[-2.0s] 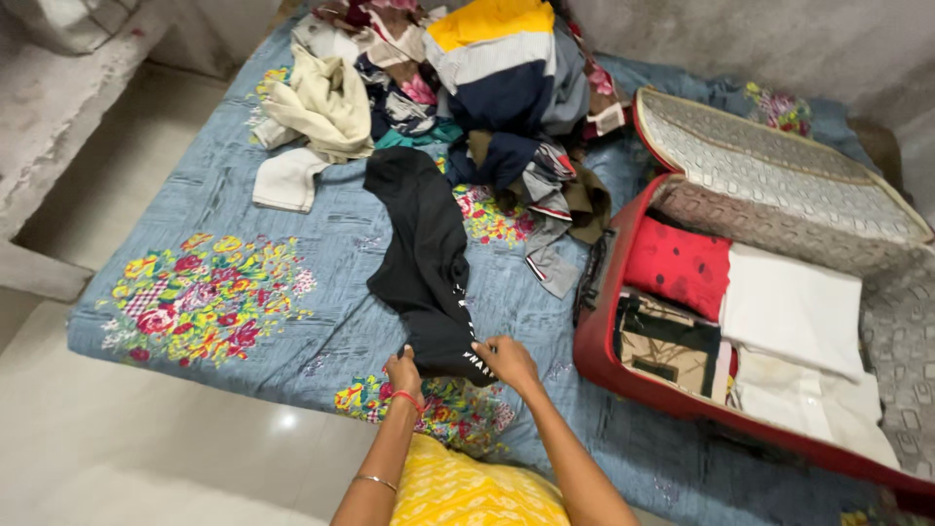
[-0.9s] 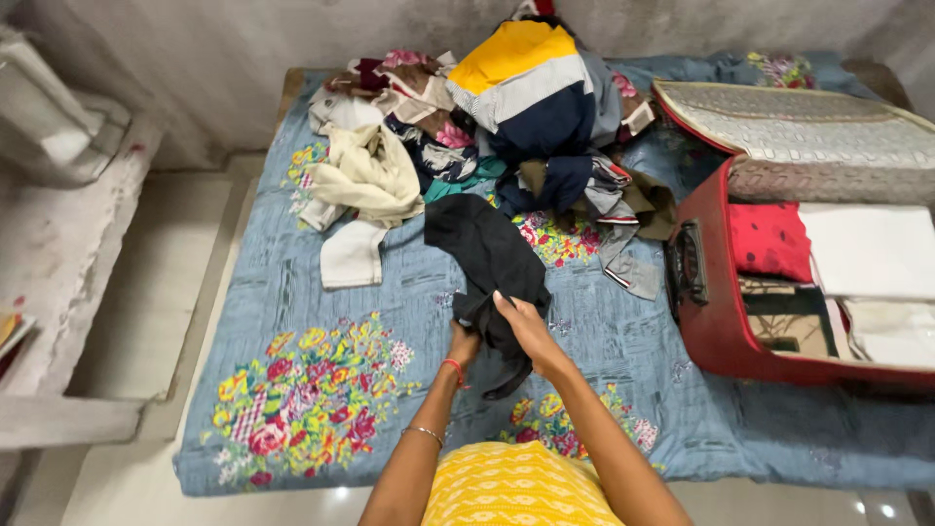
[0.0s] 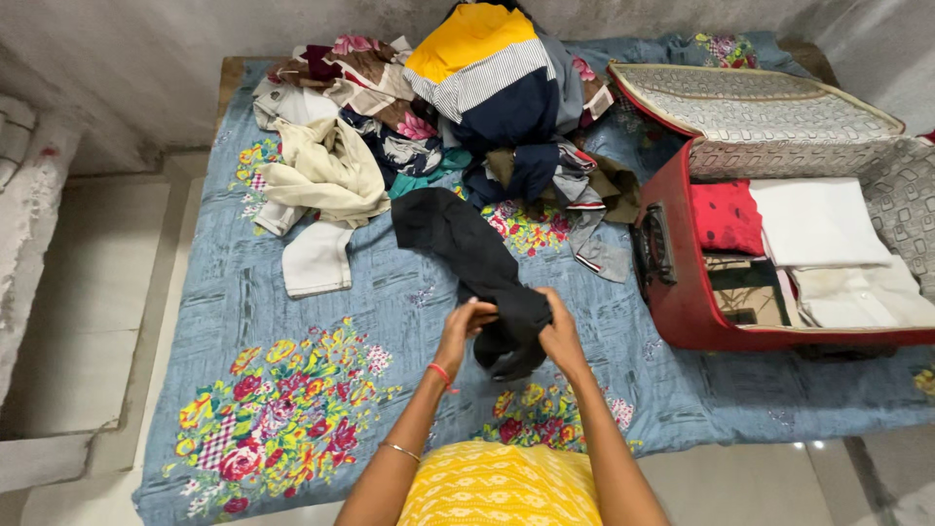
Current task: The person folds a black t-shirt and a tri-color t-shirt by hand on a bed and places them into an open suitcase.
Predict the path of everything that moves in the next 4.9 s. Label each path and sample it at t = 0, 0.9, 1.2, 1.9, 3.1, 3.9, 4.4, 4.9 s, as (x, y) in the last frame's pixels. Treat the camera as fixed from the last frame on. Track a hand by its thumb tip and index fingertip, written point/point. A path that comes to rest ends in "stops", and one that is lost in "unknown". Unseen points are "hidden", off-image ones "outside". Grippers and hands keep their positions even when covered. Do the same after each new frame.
black t-shirt: (485, 275) (552, 296) (490, 304) (497, 293) (491, 299) (479, 254) (481, 301) (481, 336)
left hand: (470, 303)/(490, 311) (421, 285)/(425, 271) (402, 307)/(387, 300) (447, 269)/(434, 265) (365, 332)/(379, 325) (306, 227)/(307, 219) (362, 358)/(350, 358) (363, 428)/(351, 446)
right hand: (534, 314)/(531, 294) (708, 284)/(669, 283) (660, 288)/(644, 288) (596, 300)/(596, 304) (618, 323)/(613, 326) (694, 216)/(660, 211) (640, 318)/(625, 320) (625, 386)/(630, 393)

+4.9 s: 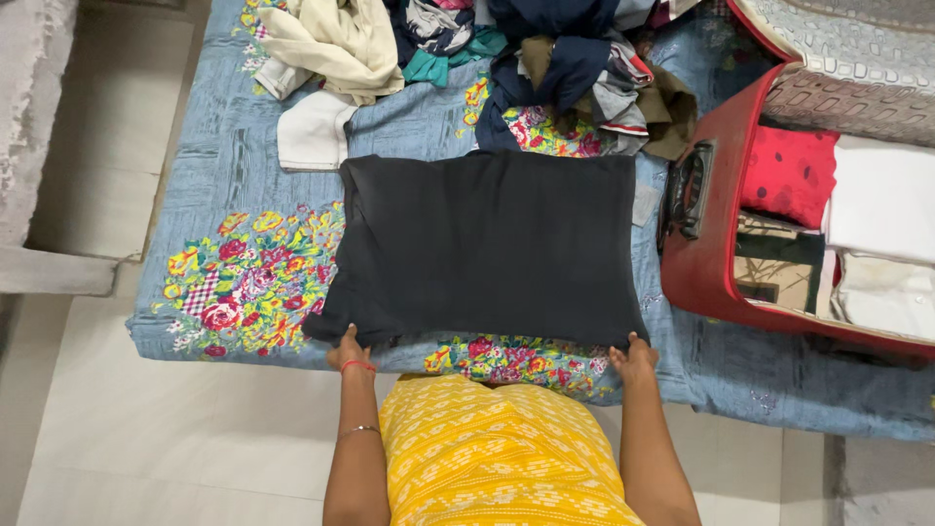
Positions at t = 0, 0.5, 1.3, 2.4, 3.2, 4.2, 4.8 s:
black t-shirt: (485, 248) (490, 232) (486, 233) (491, 256) (491, 249) (491, 241) (486, 150)
left hand: (351, 319)/(341, 333) (348, 262)/(342, 265) (363, 272)/(357, 279) (379, 250)/(379, 223) (334, 294)/(325, 297) (315, 238)/(318, 235) (248, 117)/(246, 105)
right hand: (628, 325)/(632, 332) (637, 286)/(635, 292) (607, 285)/(605, 298) (603, 299)/(600, 278) (626, 308)/(653, 334) (700, 269)/(693, 264) (777, 173)/(748, 157)

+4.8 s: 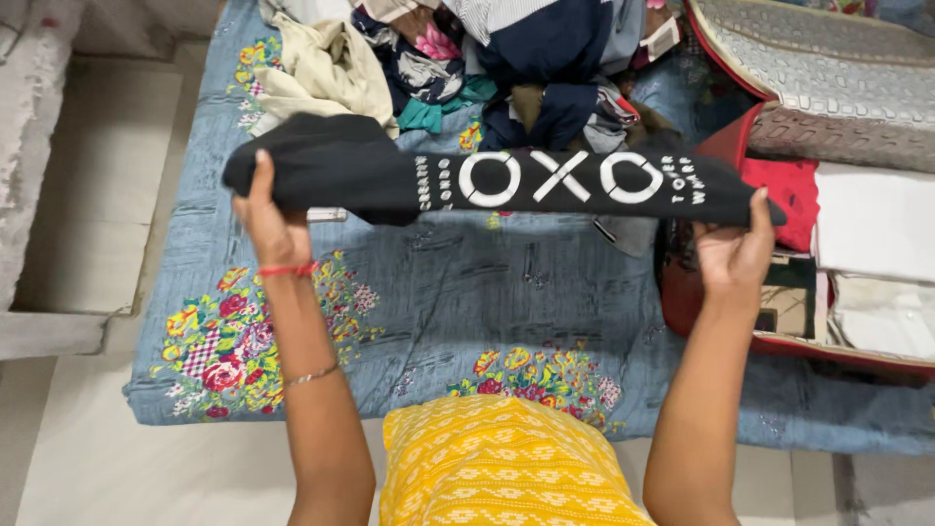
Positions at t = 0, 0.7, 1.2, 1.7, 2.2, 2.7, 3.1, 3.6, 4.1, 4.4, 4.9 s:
black t-shirt: (497, 180) (477, 279) (484, 286) (472, 274) (473, 278) (474, 303) (473, 306) (464, 305) (457, 308) (446, 297) (444, 300)
left hand: (263, 155)/(260, 144) (330, 325)/(310, 332) (395, 292)/(383, 276) (433, 234)/(438, 208) (423, 224)/(427, 218) (421, 298)/(426, 288) (413, 322)/(415, 319) (369, 323)/(371, 318) (368, 315)/(377, 315) (325, 296)/(363, 306) (348, 292)/(348, 288)
right hand: (768, 192)/(739, 178) (621, 338)/(631, 346) (590, 314)/(603, 299) (588, 257)/(587, 232) (604, 253)/(598, 248) (607, 302)/(603, 291) (531, 302)/(531, 295) (426, 268)/(434, 261) (377, 262)/(380, 250) (370, 328)/(360, 314) (354, 342)/(352, 331)

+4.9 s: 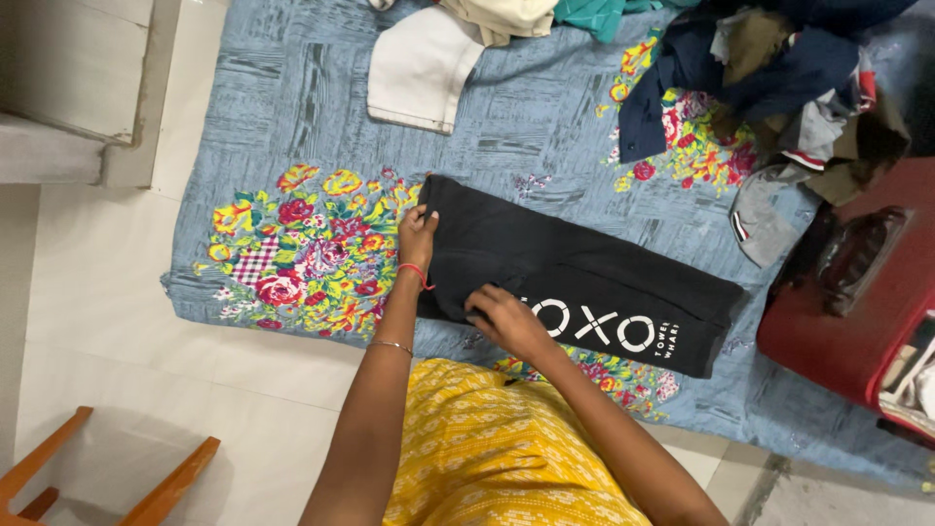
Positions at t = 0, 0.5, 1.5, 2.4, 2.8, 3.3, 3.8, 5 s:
black t-shirt: (570, 278) (575, 281) (581, 286) (589, 289) (583, 291) (591, 290) (594, 289) (578, 270)
left hand: (435, 213)/(433, 206) (437, 239)/(425, 224) (453, 273)/(447, 257) (455, 274)/(442, 254) (488, 289)/(492, 252) (520, 325)/(533, 281) (545, 362)/(549, 322) (561, 366)/(554, 335)
right hand: (472, 322)/(471, 307) (469, 298)/(472, 286) (510, 282)/(506, 263) (524, 302)/(532, 279) (595, 309)/(609, 294) (701, 321)/(740, 322) (725, 322)/(735, 336) (718, 297)/(710, 313)

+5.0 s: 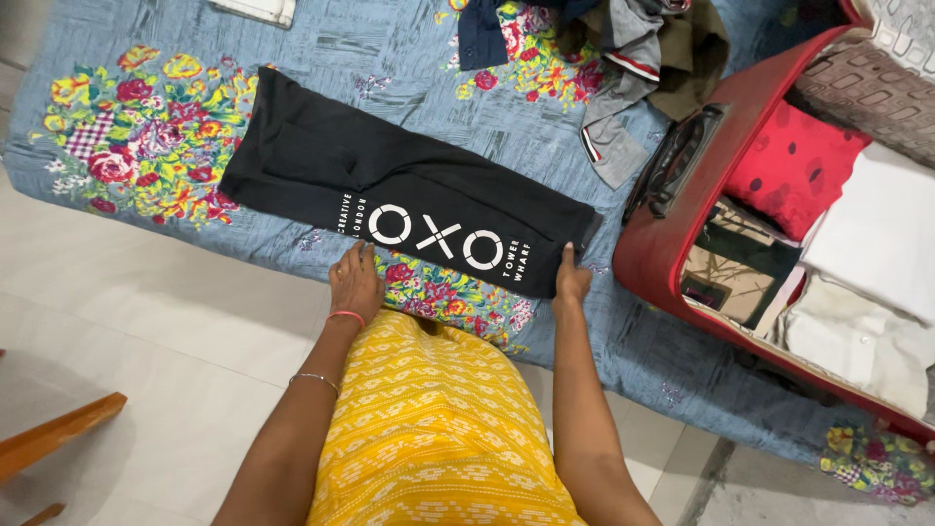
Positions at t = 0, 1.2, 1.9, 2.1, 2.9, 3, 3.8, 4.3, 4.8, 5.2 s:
black t-shirt: (409, 190) (336, 168) (313, 163) (315, 174) (302, 160) (304, 162) (300, 159) (314, 153) (336, 157) (327, 154)
left hand: (379, 281)/(370, 245) (373, 197)/(373, 192) (256, 159)/(251, 132) (250, 160)/(241, 125) (220, 104)/(212, 102) (239, 98)/(223, 100) (274, 159)/(261, 113) (332, 188)/(342, 146) (352, 186)/(368, 167) (307, 134)/(316, 124)
right hand: (567, 243)/(570, 267) (364, 220)/(379, 181) (351, 202)/(366, 188) (371, 221)/(404, 215) (370, 201)/(383, 224) (374, 189)/(386, 212) (353, 184)/(377, 182) (360, 170)/(379, 149) (326, 155)/(357, 114) (282, 176)/(317, 131)

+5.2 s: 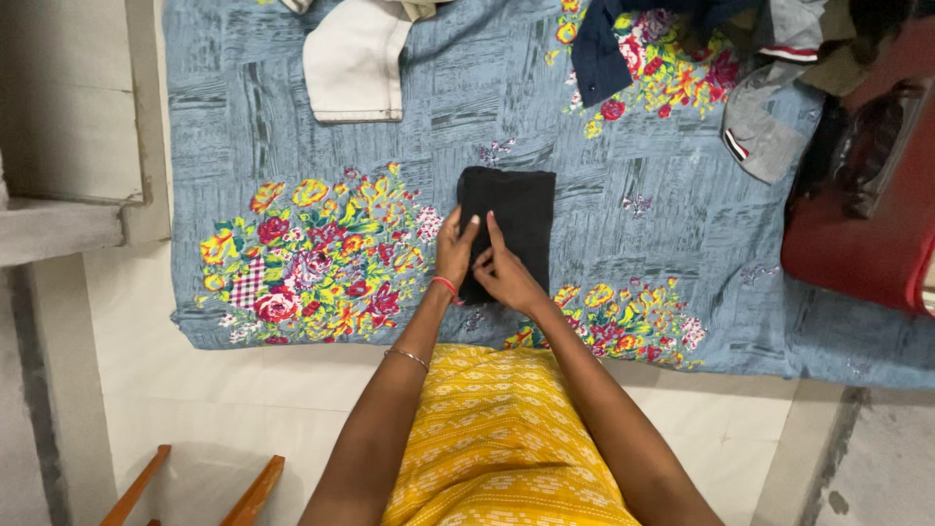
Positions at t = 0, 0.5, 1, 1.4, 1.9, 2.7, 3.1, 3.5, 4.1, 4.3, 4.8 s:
black t-shirt: (507, 231) (502, 231) (502, 231) (499, 236) (503, 237) (603, 256) (681, 280) (828, 309) (906, 305) outside outside
left hand: (480, 216)/(473, 197) (482, 236)/(441, 226) (489, 273)/(472, 257) (453, 233)/(429, 206) (466, 229)/(446, 228) (556, 218)/(534, 197) (631, 245)/(620, 229) (785, 286)/(764, 266) (854, 266)/(829, 245) outside/(909, 232) outside
right hand: (477, 270)/(495, 213) (530, 226)/(546, 198) (491, 207)/(499, 158) (528, 231)/(528, 224) (532, 235)/(535, 234) (665, 263)/(644, 257) (765, 292)/(739, 274) outside/(891, 285) outside outside outside

